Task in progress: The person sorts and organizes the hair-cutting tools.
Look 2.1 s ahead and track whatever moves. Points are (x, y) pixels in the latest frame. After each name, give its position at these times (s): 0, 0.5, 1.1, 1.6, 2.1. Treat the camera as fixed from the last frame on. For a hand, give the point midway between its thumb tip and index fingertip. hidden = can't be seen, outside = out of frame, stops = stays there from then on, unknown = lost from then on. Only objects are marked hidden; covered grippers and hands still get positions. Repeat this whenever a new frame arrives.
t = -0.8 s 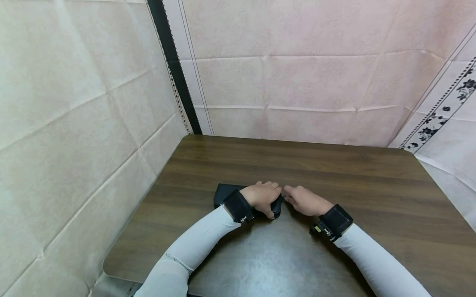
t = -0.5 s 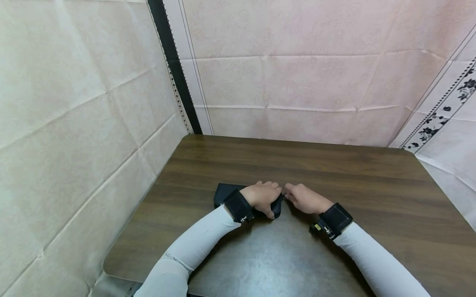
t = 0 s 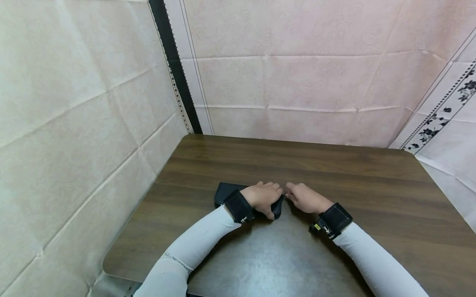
black zippered tool case: (249, 200) (250, 200) (253, 202) (254, 202) (260, 201)
left hand: (276, 208) (278, 208) (257, 202) (229, 199) (237, 199)
right hand: (285, 197) (286, 197) (286, 197) (270, 205) (277, 202)

